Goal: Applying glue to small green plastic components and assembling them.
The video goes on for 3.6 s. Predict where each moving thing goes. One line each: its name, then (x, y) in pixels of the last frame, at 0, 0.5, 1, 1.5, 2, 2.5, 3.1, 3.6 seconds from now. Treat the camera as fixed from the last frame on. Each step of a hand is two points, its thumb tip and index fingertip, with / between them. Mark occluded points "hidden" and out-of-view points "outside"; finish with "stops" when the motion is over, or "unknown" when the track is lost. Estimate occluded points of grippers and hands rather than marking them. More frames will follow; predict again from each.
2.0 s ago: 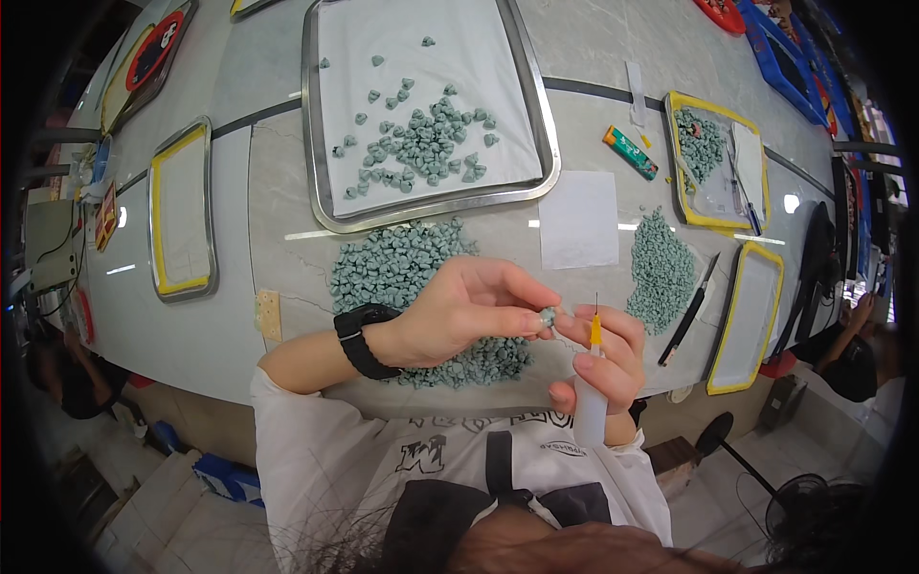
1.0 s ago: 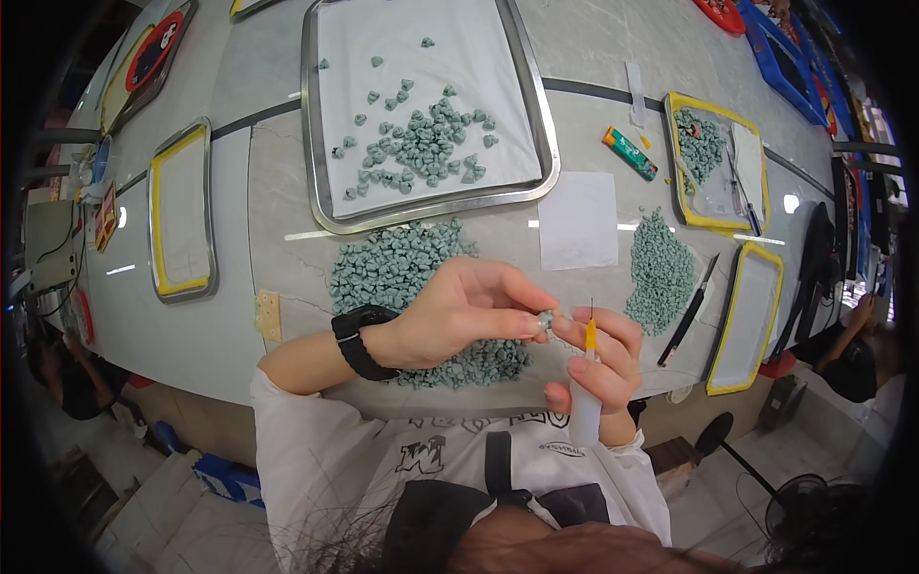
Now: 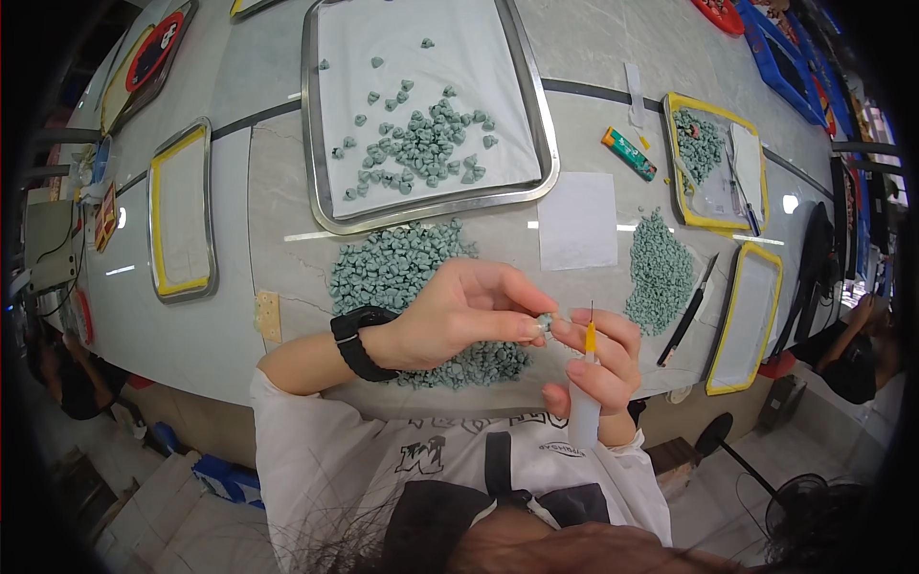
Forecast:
white glue bottle with yellow nozzle: (584, 403) (584, 404) (585, 403) (587, 402) (587, 404) (590, 410) (585, 388) (608, 375)
green heart-shaped plastic component: (544, 323) (544, 321) (545, 321) (545, 322) (546, 322) (550, 326) (545, 299) hidden
right hand: (532, 379)/(568, 363) (530, 377)/(566, 363) (531, 378)/(568, 364) (532, 379)/(569, 362) (534, 380)/(570, 361) (543, 386)/(579, 370) (544, 352)/(576, 338) (565, 347)/(600, 322)

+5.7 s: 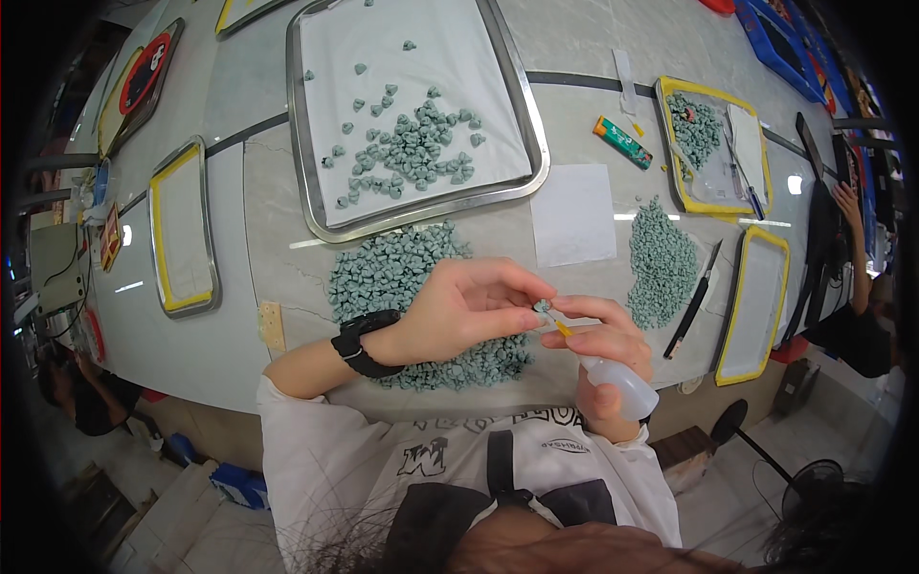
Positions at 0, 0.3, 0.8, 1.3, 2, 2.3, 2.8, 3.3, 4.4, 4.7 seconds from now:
white glue bottle with yellow nozzle: (615, 379) (621, 380) (573, 319) (571, 316) (571, 316) (571, 316) (571, 316) (571, 316) (571, 316) (645, 366)
green heart-shaped plastic component: (541, 306) (542, 305) (525, 274) (541, 307) (547, 326) (544, 315) (543, 310) (540, 307) (531, 312) (540, 317)
tiny green plastic insert: hidden hidden hidden hidden (569, 291) (571, 288) (550, 307) (547, 304) hidden hidden
left hand: (525, 323)/(547, 293) (524, 323)/(545, 293) (508, 286)/(526, 257) (526, 314)/(549, 277) (532, 330)/(560, 296) (533, 335)/(558, 296) (527, 323)/(543, 297) (524, 319)/(541, 297) (507, 305)/(529, 290) (518, 316)/(540, 297)
right hand: (604, 395)/(568, 338) (615, 399)/(576, 336) (577, 312)/(570, 286) (645, 203)/(647, 192) (575, 303)/(579, 297) (571, 316)/(583, 309) (556, 316)/(559, 312) (549, 311)/(561, 307) (570, 346)/(583, 288) (579, 389)/(617, 326)

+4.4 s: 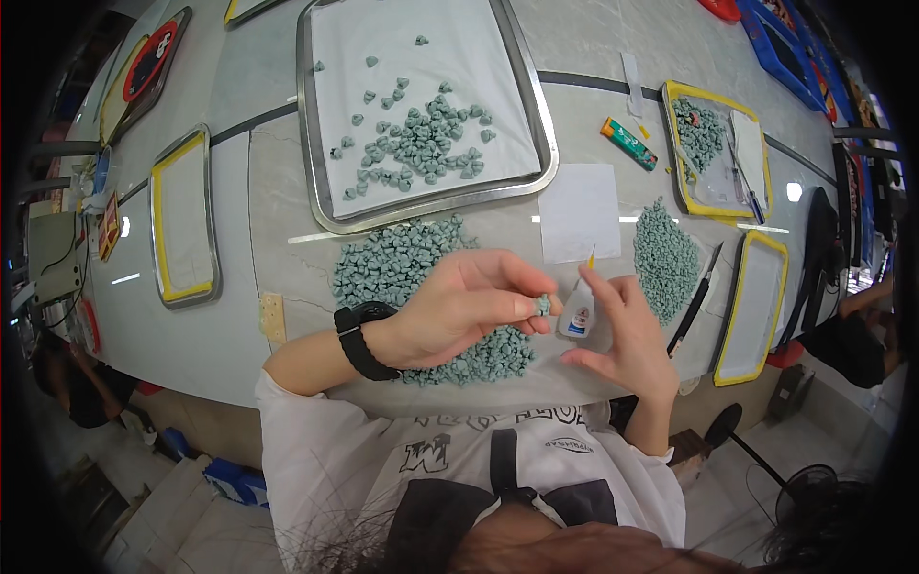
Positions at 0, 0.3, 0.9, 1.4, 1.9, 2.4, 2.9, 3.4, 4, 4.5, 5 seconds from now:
white glue bottle with yellow nozzle: (579, 309) (653, 361) (632, 389) (631, 384) (603, 379) (587, 385) (578, 388) (569, 380) (563, 376) (586, 372) (604, 360)
green heart-shaped plastic component: (543, 306) (551, 311) (550, 309) (549, 305) (548, 302) (547, 296) (542, 296) (538, 291) (535, 287) (528, 246) hidden
right hand: (575, 342)/(590, 285) (586, 383)/(626, 322) (632, 404)/(592, 343) (623, 401)/(587, 340) (551, 341)/(591, 330) (541, 343)/(573, 338) (537, 346)/(565, 338) (532, 338)/(555, 332) (528, 334)/(547, 328) (548, 327)/(575, 320) (563, 321)/(597, 307)

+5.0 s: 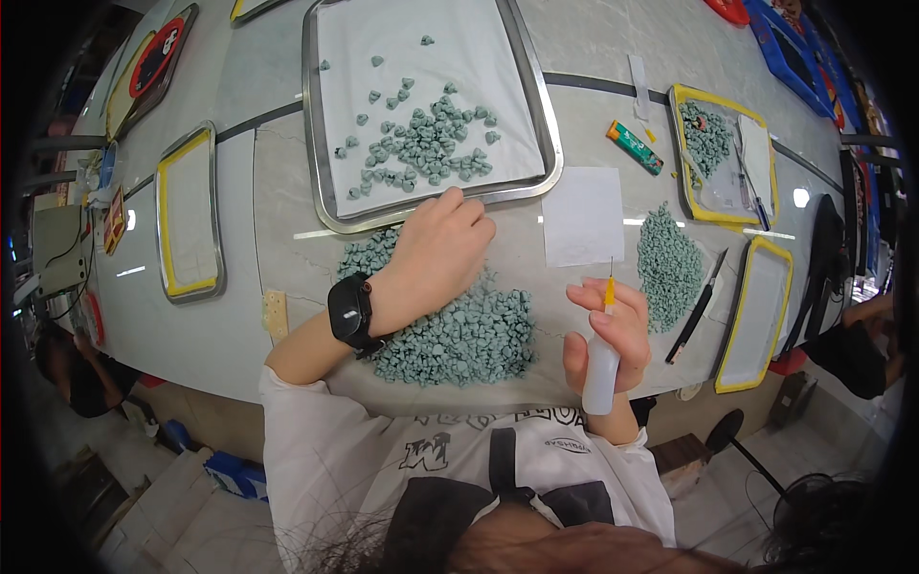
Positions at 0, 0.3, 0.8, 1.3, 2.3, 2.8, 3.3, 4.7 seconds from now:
white glue bottle with yellow nozzle: (602, 366) (609, 385) (613, 383) (615, 382) (612, 370) (612, 370) (611, 368) (577, 315)
green heart-shaped plastic component: hidden (472, 272) (543, 294) (544, 287) (543, 293) (544, 294) (544, 293) (550, 311)
left hand: (474, 245)/(481, 241) (503, 271)/(521, 261) (530, 299)/(551, 280) (533, 302)/(553, 277) (532, 306)/(549, 276) (533, 311)/(548, 281) (534, 311)/(548, 280) (541, 323)/(562, 291)
right hand: (562, 326)/(596, 313) (562, 357)/(601, 336) (579, 418)/(594, 329) (598, 432)/(590, 327) (603, 387)/(573, 319) (598, 373)/(570, 322) (597, 369)/(570, 319) (657, 214)/(661, 214)

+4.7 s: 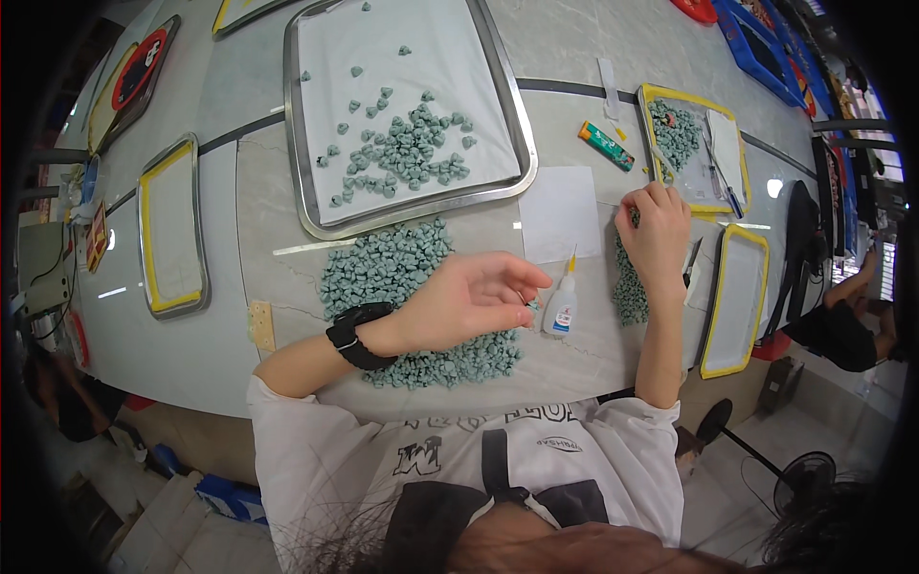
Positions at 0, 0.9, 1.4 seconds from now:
green heart-shaped plastic component: (533, 304) (536, 328) (531, 342)
left hand: (525, 316)/(543, 284) (528, 340)/(552, 290) (521, 352)/(545, 317)
right hand: (630, 208)/(634, 207) (582, 281)/(579, 270) (554, 307)/(562, 298)

